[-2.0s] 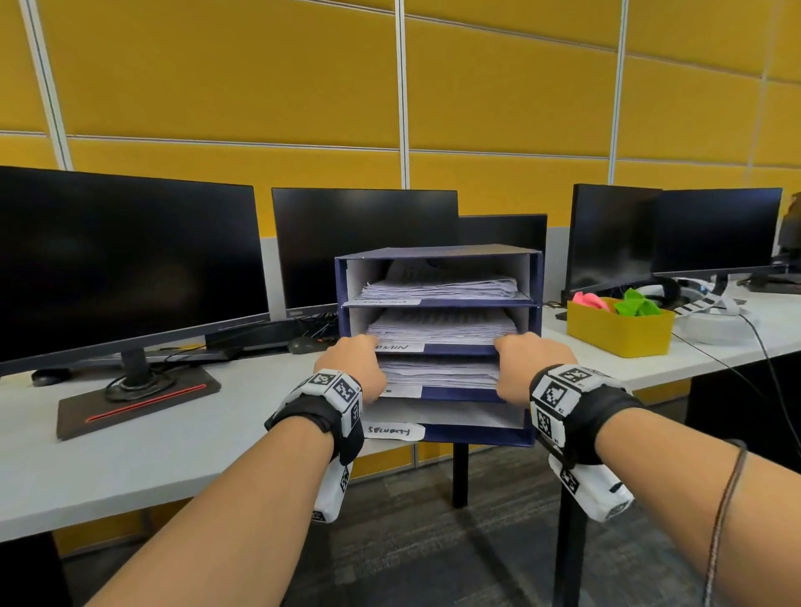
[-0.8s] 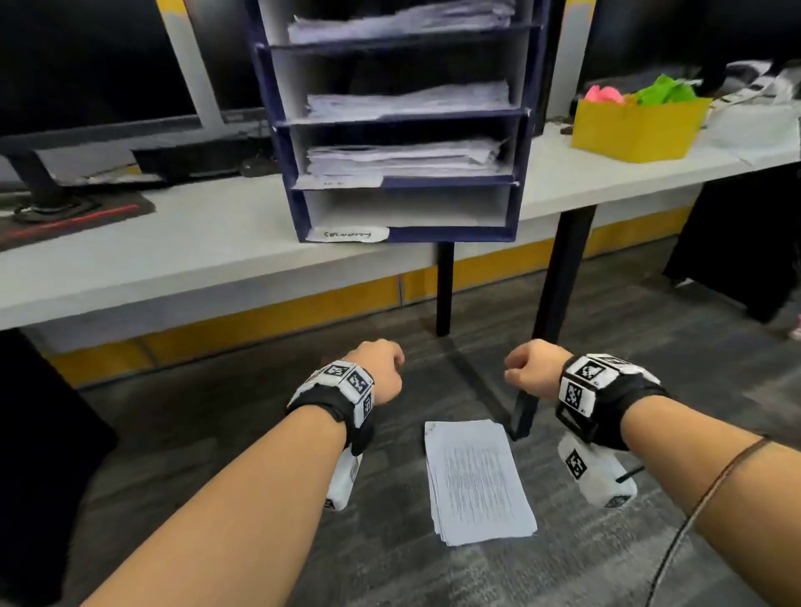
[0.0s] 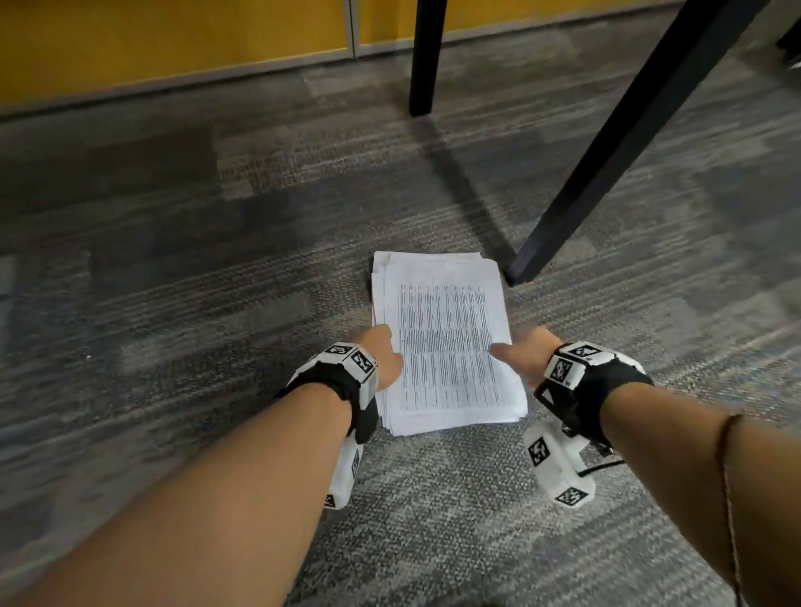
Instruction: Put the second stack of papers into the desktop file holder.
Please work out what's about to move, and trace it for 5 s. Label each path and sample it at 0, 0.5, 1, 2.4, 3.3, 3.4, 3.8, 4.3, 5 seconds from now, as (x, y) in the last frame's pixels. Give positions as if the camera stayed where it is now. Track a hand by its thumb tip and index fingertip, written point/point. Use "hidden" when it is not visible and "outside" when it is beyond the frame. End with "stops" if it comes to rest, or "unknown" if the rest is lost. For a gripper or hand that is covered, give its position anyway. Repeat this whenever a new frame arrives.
stack of printed papers: (446, 340) (440, 339) (426, 338) hidden hidden hidden hidden hidden hidden
left hand: (397, 351)/(384, 341) (416, 371)/(387, 373) (395, 369)/(375, 369) unknown
right hand: (485, 345)/(509, 343) (460, 375)/(505, 381) (443, 374)/(487, 380) unknown

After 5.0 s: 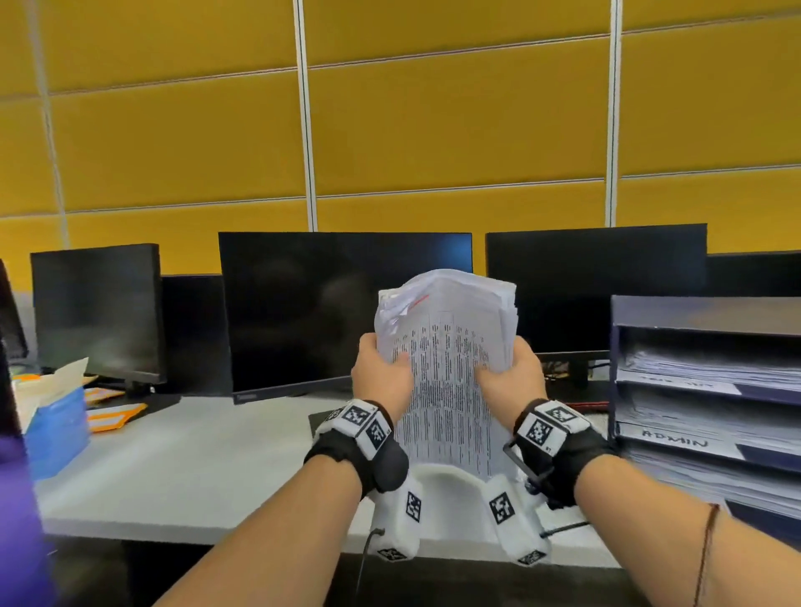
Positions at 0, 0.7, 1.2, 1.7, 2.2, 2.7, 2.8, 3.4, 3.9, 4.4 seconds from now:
stack of printed papers: (446, 375) (442, 400) (442, 403) (444, 406) (443, 406) (445, 407) (447, 409) (469, 408) (451, 402) (456, 391)
left hand: (404, 350)/(394, 339) (387, 321)/(353, 306) (360, 324)/(362, 324) (357, 331)/(365, 329) (332, 324)/(333, 327) (348, 342)/(339, 336) (349, 348)/(340, 358) (232, 318)/(239, 333) (371, 331)/(369, 331) (399, 370)/(398, 357)
right hand: (476, 368)/(485, 344) (478, 357)/(490, 334) (479, 358)/(485, 336) (482, 359)/(488, 338) (487, 359)/(491, 339) (493, 360)/(498, 338) (496, 361)/(501, 338) (516, 358)/(526, 337) (507, 359)/(511, 342) (511, 350)/(518, 338)

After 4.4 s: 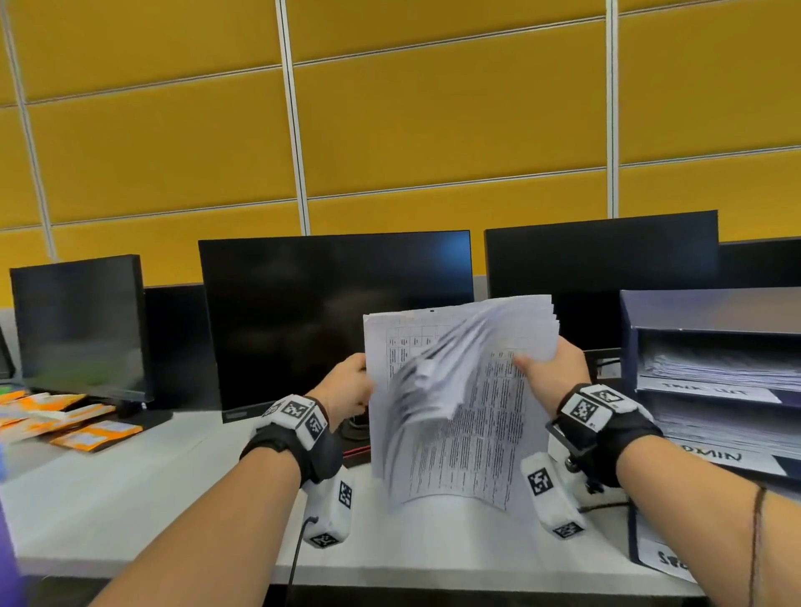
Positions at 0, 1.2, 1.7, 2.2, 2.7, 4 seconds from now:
left hand: (396, 383)/(395, 367) (406, 337)/(380, 337) (407, 341)/(380, 334) (407, 340)/(380, 332) (389, 322)/(382, 326) (399, 358)/(401, 364)
right hand: (517, 356)/(524, 342) (497, 354)/(517, 318) (504, 348)/(493, 310) (502, 345)/(493, 306) (493, 340)/(502, 314) (511, 379)/(509, 354)

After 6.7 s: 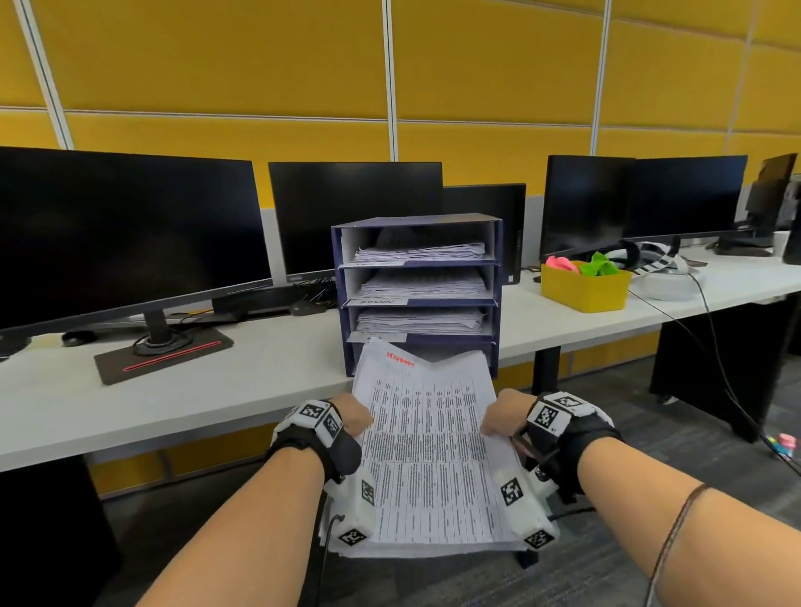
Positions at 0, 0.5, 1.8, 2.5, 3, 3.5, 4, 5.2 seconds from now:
stack of printed papers: (428, 448) (433, 425) (422, 377) (420, 365) (420, 362) stops
left hand: (367, 414)/(368, 425) (382, 390)/(370, 355) (356, 360)/(352, 362) (374, 383)/(362, 363) (372, 364)/(366, 352) (372, 366)/(368, 362) (375, 374)/(383, 378) (364, 379)/(371, 366)
right hand: (488, 429)/(487, 423) (491, 393)/(493, 394) (453, 380)/(472, 381) (465, 380)/(478, 368) (462, 364)/(477, 358) (453, 373)/(466, 371) (469, 379)/(471, 365) (469, 397)/(460, 375)

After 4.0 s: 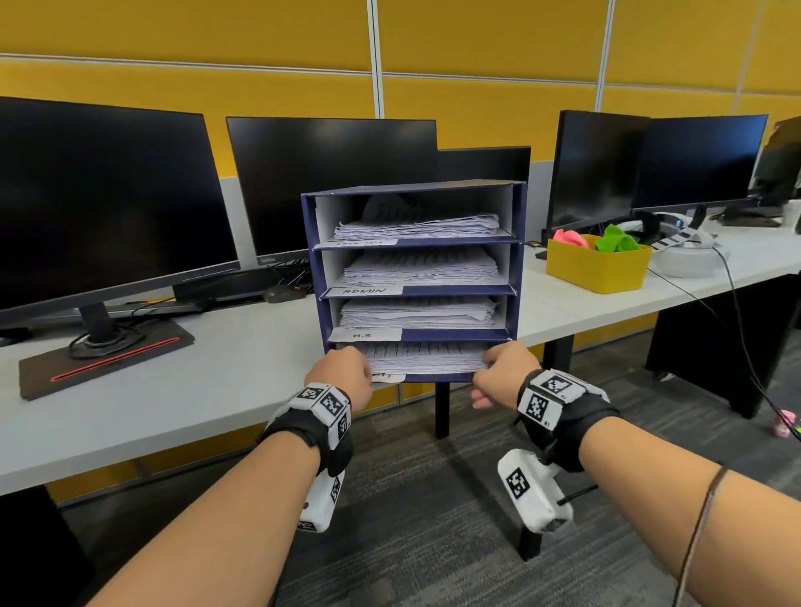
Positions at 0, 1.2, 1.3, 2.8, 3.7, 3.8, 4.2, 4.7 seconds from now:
left hand: (363, 379)/(373, 383) (350, 386)/(358, 366) (350, 382)/(354, 362) (364, 338)/(357, 325) (348, 349)/(351, 324) (341, 334)/(344, 311) (339, 305)/(341, 284) (352, 293)/(355, 282)
right hand: (479, 384)/(480, 365) (481, 406)/(467, 378) (481, 400)/(469, 379) (474, 345)/(479, 327) (485, 352)/(482, 321) (495, 344)/(481, 313) (484, 308)/(480, 273) (473, 299)/(477, 287)

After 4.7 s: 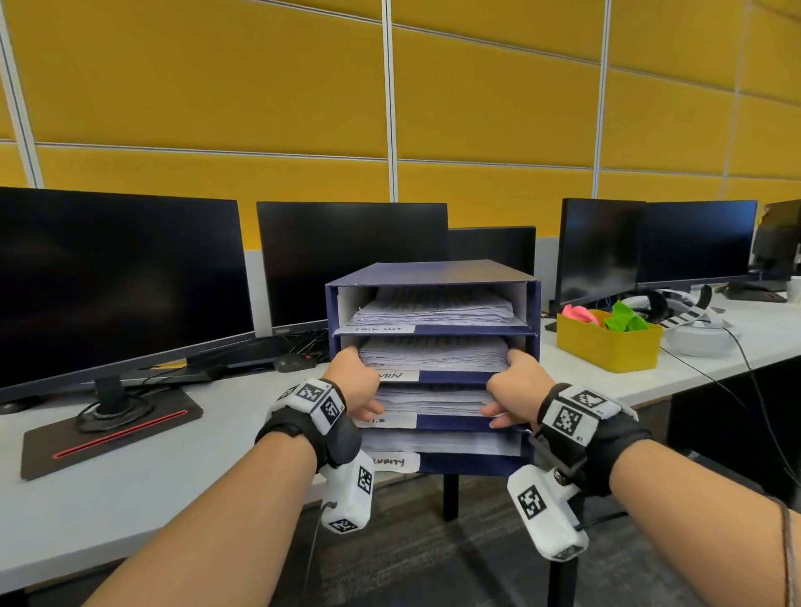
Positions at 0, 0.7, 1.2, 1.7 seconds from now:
left hand: (368, 378)/(371, 365) (369, 385)/(369, 370) (352, 352)/(364, 347) (359, 348)/(369, 333)
right hand: (490, 388)/(493, 374) (497, 390)/(496, 373) (506, 375)/(486, 355) (502, 354)/(489, 321)

